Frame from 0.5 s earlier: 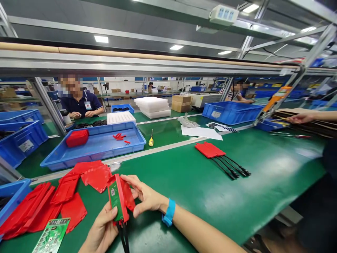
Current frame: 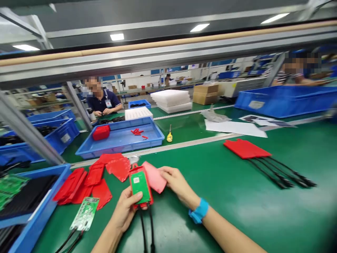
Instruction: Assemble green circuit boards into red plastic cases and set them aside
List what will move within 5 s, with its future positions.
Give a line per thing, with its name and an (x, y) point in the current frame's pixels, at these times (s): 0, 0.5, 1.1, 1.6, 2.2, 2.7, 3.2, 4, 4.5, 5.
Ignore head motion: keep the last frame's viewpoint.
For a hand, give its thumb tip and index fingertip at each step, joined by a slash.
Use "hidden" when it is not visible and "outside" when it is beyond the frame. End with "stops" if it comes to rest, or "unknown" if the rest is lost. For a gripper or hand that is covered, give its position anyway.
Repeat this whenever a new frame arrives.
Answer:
red case with green circuit board and cables: (140, 186) (140, 186) (143, 188) (146, 189) (148, 191) (147, 191) (145, 201) (139, 195) (139, 196) (139, 188)
flat red plastic lid: (154, 177) (143, 184) (141, 187) (144, 189) (146, 190) (146, 190) (144, 199) (138, 192) (138, 194) (137, 186)
left hand: (143, 193)/(145, 188) (137, 181)/(146, 184) (140, 186)/(147, 186) (142, 190)/(152, 187) (147, 191)/(154, 187) (146, 187)/(152, 191) (152, 213)/(154, 199) (137, 191)/(140, 194) (144, 202)/(141, 196) (142, 202)/(128, 169)
right hand: (157, 172)/(155, 174) (147, 185)/(147, 183) (147, 187)/(148, 174) (149, 182)/(145, 184) (150, 181)/(147, 186) (147, 185)/(144, 187) (144, 195)/(146, 199) (145, 198)/(144, 193) (144, 201)/(141, 190) (146, 189)/(141, 191)

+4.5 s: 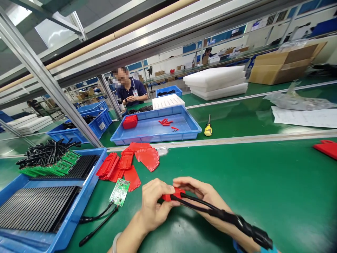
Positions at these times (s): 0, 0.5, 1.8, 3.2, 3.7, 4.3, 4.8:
red case with green circuit board and cables: (173, 194) (172, 184) (186, 173) hidden hidden hidden hidden
flat red plastic lid: (173, 193) (172, 183) (186, 171) hidden hidden hidden hidden
green circuit board with two black cables: (120, 192) (120, 192) (120, 192) (120, 192) (119, 195) (177, 174) (184, 164)
red plastic case shell: (126, 160) (126, 160) (126, 160) (126, 160) (126, 160) (124, 159) (145, 162)
left hand: (179, 202)/(176, 194) (176, 201)/(160, 163) (168, 175)/(169, 170) (173, 193)/(176, 184) (117, 217)/(117, 191) (133, 158)/(125, 151) (145, 158)/(141, 152)
right hand: (179, 200)/(174, 186) (181, 188)/(173, 188) (192, 186)/(190, 169) unknown

